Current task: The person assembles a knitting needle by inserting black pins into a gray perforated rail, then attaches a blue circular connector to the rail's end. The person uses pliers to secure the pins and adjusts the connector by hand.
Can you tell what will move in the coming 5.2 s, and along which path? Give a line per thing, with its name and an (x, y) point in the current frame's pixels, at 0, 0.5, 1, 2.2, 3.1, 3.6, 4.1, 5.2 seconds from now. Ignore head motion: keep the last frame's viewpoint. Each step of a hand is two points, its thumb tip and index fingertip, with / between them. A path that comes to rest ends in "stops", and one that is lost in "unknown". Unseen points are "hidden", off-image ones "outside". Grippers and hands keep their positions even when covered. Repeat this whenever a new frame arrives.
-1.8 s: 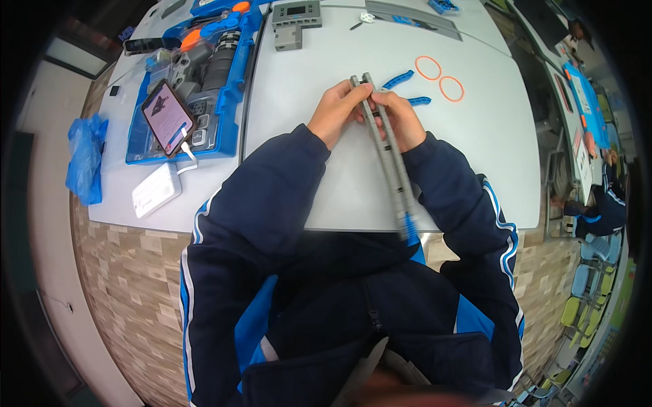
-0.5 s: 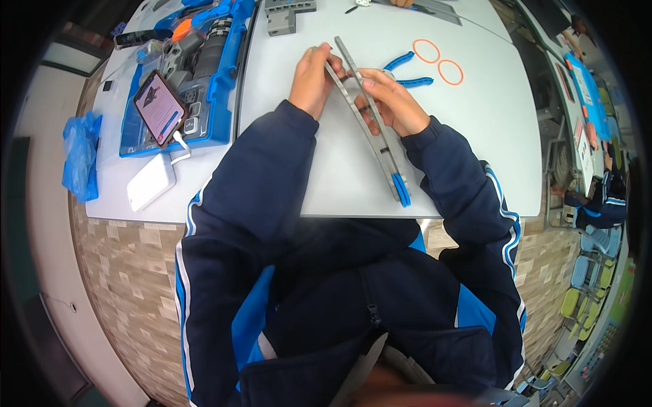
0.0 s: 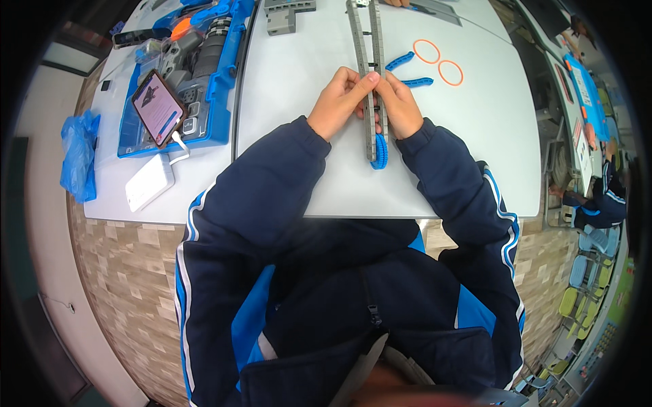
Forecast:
gray perforated rail with blue gear: (365, 76) (353, 75) (342, 71) (318, 55) (323, 50) (337, 59) (346, 72) (333, 64)
gray perforated rail: (381, 73) (383, 75) (364, 66) (417, 42) (466, 64) stops
black pin: (376, 109) (368, 101) (359, 94) (332, 88) (336, 87) hidden hidden (341, 94)
black pin: (372, 65) (360, 65) (344, 57) (327, 50) (332, 47) (347, 53) (355, 60) (345, 53)
black pin: (367, 34) (346, 35) (331, 33) (322, 23) (326, 19) (342, 22) (348, 31) (342, 23)
black pin: (362, 6) (340, 9) (320, 13) (316, 2) outside outside (344, 7) outside
left hand: (372, 74)/(364, 86) (375, 101)/(377, 96) (349, 72)/(368, 79) (317, 50)/(337, 70) (320, 46)/(337, 70) (334, 55)/(348, 81) (346, 63)/(353, 87) (338, 51)/(338, 80)
right hand: (371, 73)/(370, 93) (374, 72)/(374, 93) (364, 74)/(361, 76) (427, 51)/(406, 49) (411, 86)/(413, 70) (345, 97)/(350, 105) (358, 96)/(363, 116) (406, 94)/(403, 76)

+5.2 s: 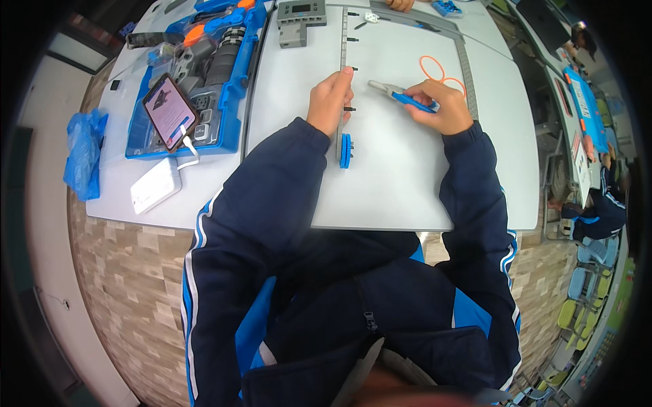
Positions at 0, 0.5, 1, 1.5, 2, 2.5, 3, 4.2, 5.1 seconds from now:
blue-handled pliers: (401, 97) (389, 112) (387, 118) (386, 115) (380, 117) (380, 115) (389, 126) (430, 119) (408, 58)
black pin: (349, 109) (345, 104) (346, 108) (344, 107) (347, 107) (344, 106) (349, 117) (407, 102) (371, 44)
black pin: (354, 69) (346, 65) (351, 68) (350, 68) (355, 71) (349, 67) (361, 81) (355, 73) (352, 71)
black pin: (352, 40) (342, 37) (350, 40) (348, 40) (354, 41) (348, 37) (363, 53) (356, 46) (352, 42)
black pin: (354, 14) (341, 13) (351, 15) (349, 16) (356, 17) (349, 12) (367, 32) (359, 23) (353, 17)
left hand: (348, 67)/(346, 95) (341, 63)/(339, 91) (347, 67)/(349, 94) (346, 67)/(353, 88) (349, 68)/(350, 93) (345, 67)/(352, 81) (357, 76)/(350, 106) (349, 70)/(344, 97) (345, 68)/(344, 97)
right hand: (411, 111)/(408, 92) (403, 127)/(403, 115) (398, 132)/(399, 120) (400, 130)/(401, 118) (385, 126)/(386, 107) (370, 126)/(388, 110) (379, 133)/(404, 128) (425, 124)/(437, 122) (395, 61)/(404, 48)

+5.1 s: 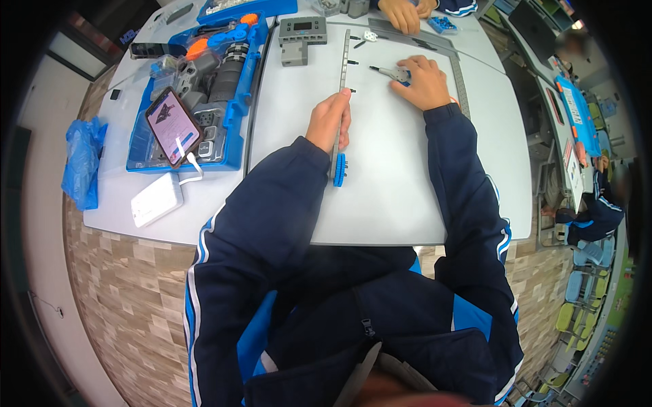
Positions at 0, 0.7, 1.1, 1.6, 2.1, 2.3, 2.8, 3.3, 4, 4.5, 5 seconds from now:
gray perforated rail with blue gear: (340, 102) (341, 102) (334, 103) (334, 104) (336, 106) (339, 107) (337, 108) (326, 106) (343, 114) (347, 118) (346, 112)
blue-handled pliers: (404, 76) (420, 79) (411, 85) (389, 104) (387, 104) (389, 105) (389, 109) (378, 109) (395, 130) (444, 182) (421, 81)
black pin: (374, 68) (333, 95) (309, 113) stops
black pin: (352, 91) (353, 90) (349, 93) (349, 93) (349, 95) (355, 97) (353, 96) (343, 94) (362, 111) (421, 145) (394, 59)
black pin: (352, 62) (354, 61) (343, 63) (349, 66) (351, 69) (357, 70) (355, 70) (352, 71) (378, 90) stops
black pin: (354, 38) (355, 37) (341, 41) (351, 42) (355, 46) (364, 49) (361, 49) (362, 53) (393, 73) (395, 73) (391, 67)
left hand: (346, 88)/(344, 116) (346, 88)/(345, 116) (340, 86)/(350, 102) (342, 89)/(353, 96) (346, 91)/(353, 102) (348, 93)/(355, 104) (347, 91)/(354, 100) (338, 87)/(343, 106) (357, 100)/(352, 120) (358, 98)/(355, 120) (355, 99)/(359, 123)
right hand: (392, 79)/(401, 66) (379, 59)/(381, 53) (410, 93)/(417, 72) (398, 121)/(399, 90) (393, 123)/(395, 93) (393, 124)/(396, 95) (396, 124)/(398, 95) (385, 124)/(385, 97) (412, 125)/(398, 149) (460, 181)/(435, 195) (419, 89)/(432, 88)

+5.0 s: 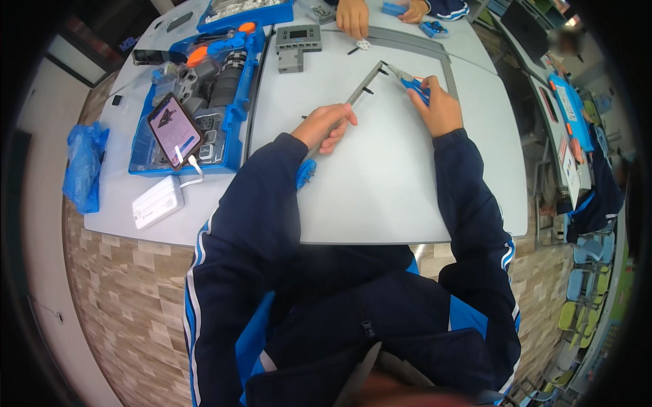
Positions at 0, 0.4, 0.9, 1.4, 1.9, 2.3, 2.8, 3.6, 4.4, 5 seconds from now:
gray perforated rail with blue gear: (340, 116) (338, 113) (338, 115) (337, 121) (338, 123) (343, 153) (332, 171) (322, 166) (323, 177) (314, 171)
blue-handled pliers: (413, 84) (414, 90) (415, 96) (396, 112) (396, 114) (394, 134) (389, 147) (394, 151) (382, 153) (457, 181)
black pin: (369, 91) (361, 83) (362, 84) (362, 94) (363, 96) (365, 117) (356, 136) (340, 129) (347, 141) (435, 158)
black pin: (383, 71) (374, 63) (374, 64) (374, 74) (377, 78) (374, 92) (366, 110) (346, 101) (356, 113) (345, 107)
left hand: (349, 103)/(354, 126) (344, 97)/(356, 120) (344, 98)/(357, 115) (346, 109)/(356, 104) (349, 115)/(355, 108) (359, 140)/(359, 133) (358, 112)/(353, 135) (337, 106)/(338, 128) (349, 115)/(343, 139) (335, 112)/(329, 137)
right hand: (412, 92)/(423, 91) (415, 98)/(424, 98) (418, 102)/(426, 100) (408, 119)/(415, 122) (406, 123)/(413, 124) (392, 140)/(401, 131) (389, 153)/(399, 146) (396, 157)/(399, 139) (381, 158)/(397, 154) (450, 182)/(461, 187)

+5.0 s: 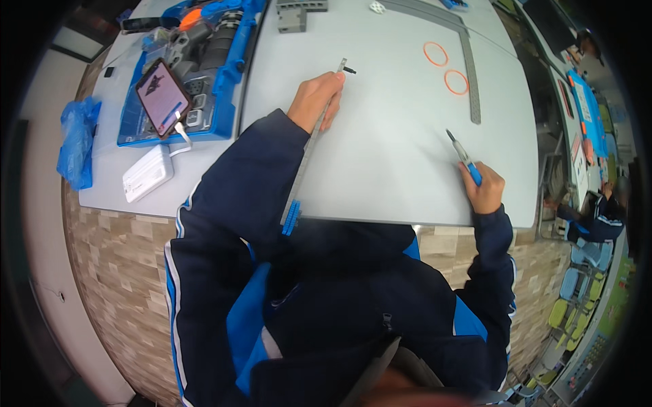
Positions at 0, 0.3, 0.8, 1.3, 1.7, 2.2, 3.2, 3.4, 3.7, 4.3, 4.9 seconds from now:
gray perforated rail with blue gear: (313, 138) (310, 130) (318, 114) (324, 106) (324, 107) (321, 114) (293, 134) (303, 138) (308, 132) (308, 134) (310, 98)
blue-handled pliers: (468, 162) (430, 86) (416, 44) (409, 46) (394, 55) (387, 63) (438, 131) (445, 127) (428, 50) (427, 45) (348, 108)
black pin: (449, 134) (404, 60) (385, 30) (359, 21) (359, 21) hidden hidden hidden hidden hidden hidden
black pin: (350, 70) (344, 62) (346, 39) (351, 35) (353, 37) (354, 40) (413, 100) (428, 99) (405, 22) (416, 23) (416, 23)
left hand: (339, 74)/(332, 102) (332, 64)/(334, 86) (339, 45)/(340, 66) (344, 41)/(345, 62) (346, 42)/(347, 64) (347, 42)/(354, 61) (330, 48)/(339, 64) (345, 61)/(349, 77) (336, 48)/(345, 67) (339, 50)/(345, 67) (250, 32)/(263, 39)
right hand: (460, 161)/(472, 168) (429, 94)/(447, 102) (423, 51)/(429, 40) (408, 57)/(420, 54) (401, 63)/(414, 59) (388, 72)/(400, 67) (431, 136)/(442, 140) (441, 137)/(451, 141) (426, 58)/(440, 54) (435, 52)/(440, 46) (347, 144)/(350, 140)

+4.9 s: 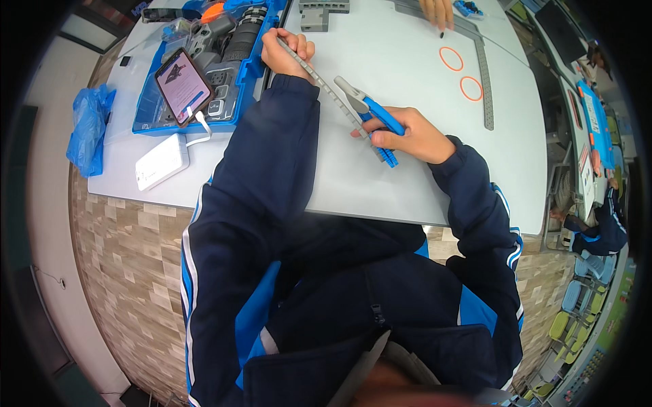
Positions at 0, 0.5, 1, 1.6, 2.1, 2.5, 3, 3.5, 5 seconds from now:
gray perforated rail with blue gear: (331, 96) (356, 34) (322, 32) (339, 36) (345, 33) (339, 35) (345, 41) (348, 43) (341, 46)
blue-handled pliers: (369, 108) (403, 76) (414, 79) (418, 79) (412, 81) (432, 86) (417, 100) (392, 141) (385, 142)
left hand: (273, 29)/(286, 36) (371, 52)/(390, 70) (343, 37)/(351, 53) (354, 43)/(357, 64) (353, 45)/(359, 67) (352, 43)/(358, 61) (358, 41)/(358, 63) (360, 43)/(359, 63) (352, 48)/(355, 60)
right hand: (367, 142)/(368, 139) (381, 107)/(397, 85) (414, 85)/(426, 75) (394, 99)/(400, 75) (408, 96)/(416, 72) (415, 83)/(422, 88) (400, 96)/(411, 91) (373, 133)/(384, 134) (376, 136)/(377, 143)

